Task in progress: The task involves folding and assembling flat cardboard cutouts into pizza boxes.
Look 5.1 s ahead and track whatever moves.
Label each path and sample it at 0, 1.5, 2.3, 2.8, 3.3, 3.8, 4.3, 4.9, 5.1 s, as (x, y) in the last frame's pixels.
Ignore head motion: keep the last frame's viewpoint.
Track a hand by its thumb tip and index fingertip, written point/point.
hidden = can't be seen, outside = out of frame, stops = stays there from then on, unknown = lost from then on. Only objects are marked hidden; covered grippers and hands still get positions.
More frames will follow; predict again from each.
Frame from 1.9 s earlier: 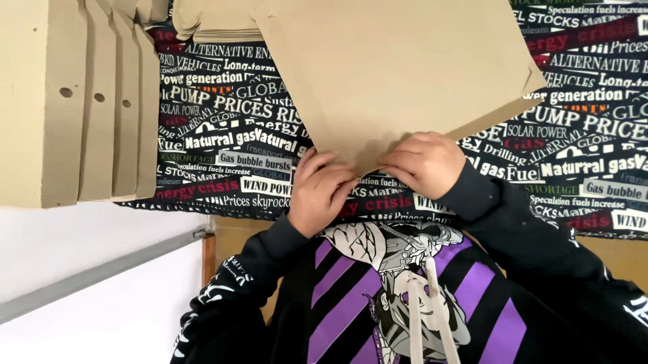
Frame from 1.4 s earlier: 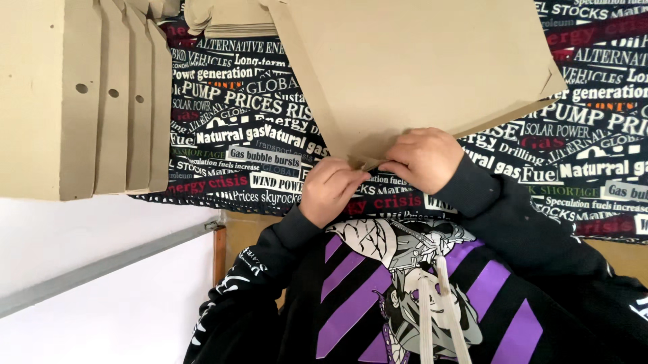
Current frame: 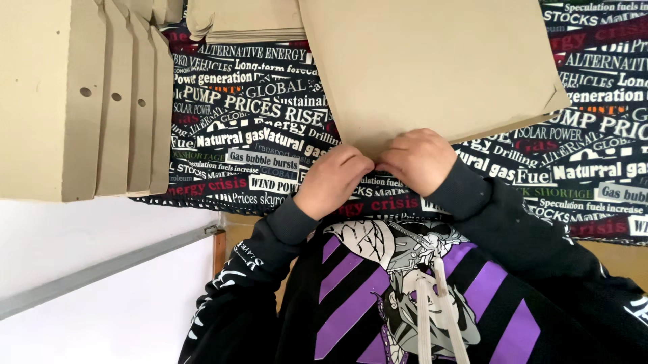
cardboard pizza box base: (430, 45) (542, 43) (537, 47) (527, 69) (575, 66) (622, 86) (615, 87) (629, 85) (618, 85)
left hand: (368, 165)/(371, 163) (384, 152)/(386, 149) (390, 155)/(385, 154) (393, 154)/(399, 142) (432, 126)/(423, 133) (391, 168)/(409, 152) (421, 160)/(422, 156) (442, 157)/(435, 161) (442, 161)/(440, 156)
right hand: (377, 165)/(379, 158) (410, 155)/(410, 147) (406, 158)/(405, 148) (433, 182)/(425, 180) (614, 194)/(586, 172) (448, 184)/(453, 160) (445, 168)/(443, 162) stops

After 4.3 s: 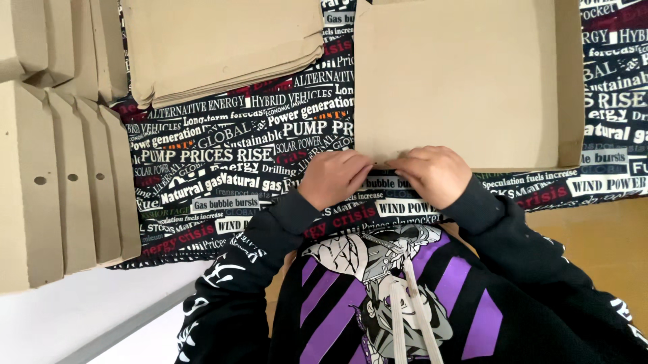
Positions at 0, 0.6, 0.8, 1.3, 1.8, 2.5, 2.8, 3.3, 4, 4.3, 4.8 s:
cardboard pizza box base: (466, 81) (475, 77) (473, 77) outside outside outside outside stops
cardboard pizza box lid: (223, 42) (223, 42) (223, 42) (223, 42) outside outside (268, 59) (248, 89) (258, 81) (250, 82) (298, 83)
left hand: (370, 168)/(370, 164) (385, 161)/(382, 166) (388, 165)/(386, 161) (294, 117)/(291, 110) (276, 66)/(266, 48) (272, 78)/(282, 65) (282, 153)/(296, 148) (308, 201)/(306, 198) (308, 181)/(304, 183) (316, 181)/(312, 183) (206, 195)/(219, 174)
right hand: (394, 170)/(391, 165) (393, 168)/(390, 162) (395, 168)/(391, 163) (475, 82)/(461, 82) (513, 39)/(505, 33) (488, 52)/(518, 14) (377, 139)/(377, 101) (316, 174)/(316, 170) (315, 174)/(313, 169) (322, 174)/(319, 171) (436, 99)/(419, 93)

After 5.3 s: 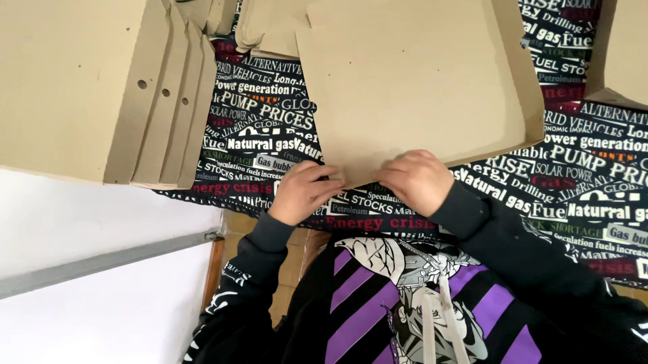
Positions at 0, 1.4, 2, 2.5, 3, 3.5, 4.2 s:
cardboard pizza box lid: (417, 76) (427, 69) (429, 71) (431, 90) (466, 105) (429, 104) (460, 122)
left hand: (336, 187)/(343, 180) (369, 181)/(370, 173) (379, 184)/(379, 177) (307, 138)/(315, 119) (336, 120)/(356, 100) (358, 158)/(362, 155) (340, 167)/(350, 162)
right hand: (378, 183)/(376, 175) (378, 179)/(374, 174) (385, 183)/(382, 181) (481, 203)/(470, 193) (476, 214)/(476, 191) (543, 153)/(534, 140) (443, 246)/(438, 223)

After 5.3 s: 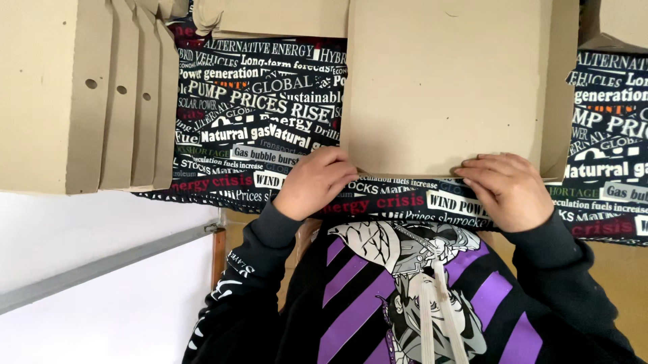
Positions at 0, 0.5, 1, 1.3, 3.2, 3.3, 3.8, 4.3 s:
cardboard pizza box lid: (456, 76) (461, 75) (460, 75) (456, 80) (464, 79) (572, 84) outside (600, 52)
left hand: (356, 174)/(353, 174) (365, 176)/(361, 176) (320, 138)/(322, 115) (341, 132)/(335, 81) (303, 104)/(300, 76) (390, 93)/(384, 63) (550, 89)/(537, 34) (498, 26)/(492, 7)
right hand: (469, 181)/(457, 171) (466, 183)/(455, 175) (527, 163)/(545, 141) (549, 148)/(564, 134) outside outside outside outside

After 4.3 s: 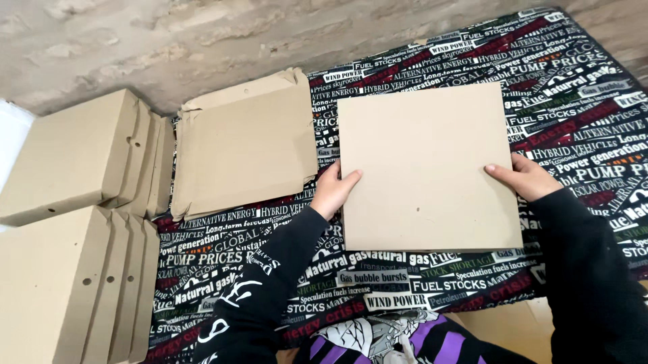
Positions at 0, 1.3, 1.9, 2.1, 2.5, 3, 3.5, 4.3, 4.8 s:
cardboard pizza box lid: (427, 167) (419, 148) (421, 158) (421, 172) (422, 169) (423, 169) (421, 171) (424, 173) (371, 191)
left hand: (357, 170)/(355, 159) (349, 145)/(342, 145) (350, 147)/(340, 148) (349, 167)/(337, 164) (355, 219)/(337, 204) (347, 225)/(347, 219) (354, 224)/(341, 208) (362, 197)/(363, 187) (304, 310)/(302, 250)
right hand: (488, 166)/(490, 161) (484, 120)/(482, 134) (486, 134)/(490, 149) (488, 152)/(491, 163) (504, 208)/(506, 204) (521, 223)/(522, 213) (506, 228)/(511, 215) (498, 187)/(508, 191) (456, 171)/(442, 180)

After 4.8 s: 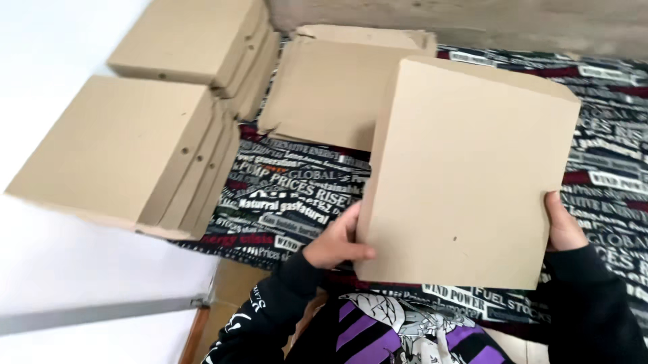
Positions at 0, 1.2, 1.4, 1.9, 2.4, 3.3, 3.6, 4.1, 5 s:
cardboard pizza box lid: (464, 174) (385, 192) (400, 195) (432, 160) (247, 100) (110, 133) (107, 134) (111, 144) (111, 144)
flat cardboard cutout: (329, 89) (329, 89) (329, 89) (329, 89) (329, 89) (329, 89) (329, 89) (329, 89) (355, 86)
left hand: (373, 248)/(380, 198) (291, 174)/(275, 142) (287, 180)/(275, 147) (325, 228)/(318, 197) (193, 209)/(183, 198) (64, 191)/(53, 193) (63, 192)/(43, 210) (244, 171)/(205, 159) (379, 148)/(388, 139)
right hand: (551, 192)/(524, 196) (484, 217)/(520, 166) (517, 208)/(588, 140) (473, 195)/(516, 166) (458, 165)/(463, 148) (436, 194)/(438, 173) (434, 196)/(436, 175) (428, 204)/(427, 190) (426, 213)/(426, 199)

